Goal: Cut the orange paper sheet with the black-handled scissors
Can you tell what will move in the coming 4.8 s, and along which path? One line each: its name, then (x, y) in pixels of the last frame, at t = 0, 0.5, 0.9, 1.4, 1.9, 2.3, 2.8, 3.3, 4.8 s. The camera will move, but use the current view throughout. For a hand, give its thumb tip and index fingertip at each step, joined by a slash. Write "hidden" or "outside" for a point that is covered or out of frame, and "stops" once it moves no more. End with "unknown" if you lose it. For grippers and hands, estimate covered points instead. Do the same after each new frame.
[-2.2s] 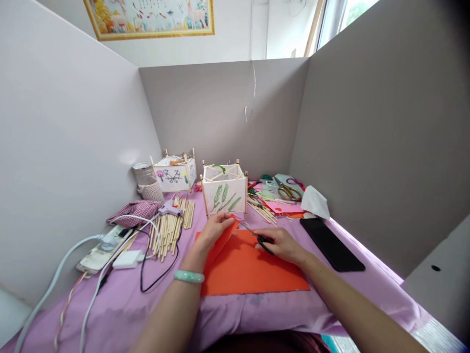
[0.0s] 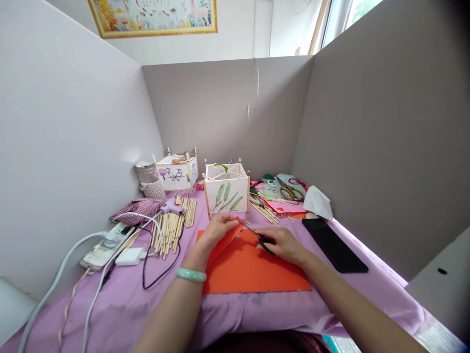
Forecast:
left hand: (241, 223)/(238, 225) (241, 223)/(238, 226) (241, 219)/(237, 222) (236, 215)/(232, 217) (240, 220)/(235, 220) (242, 223)/(239, 224) stops

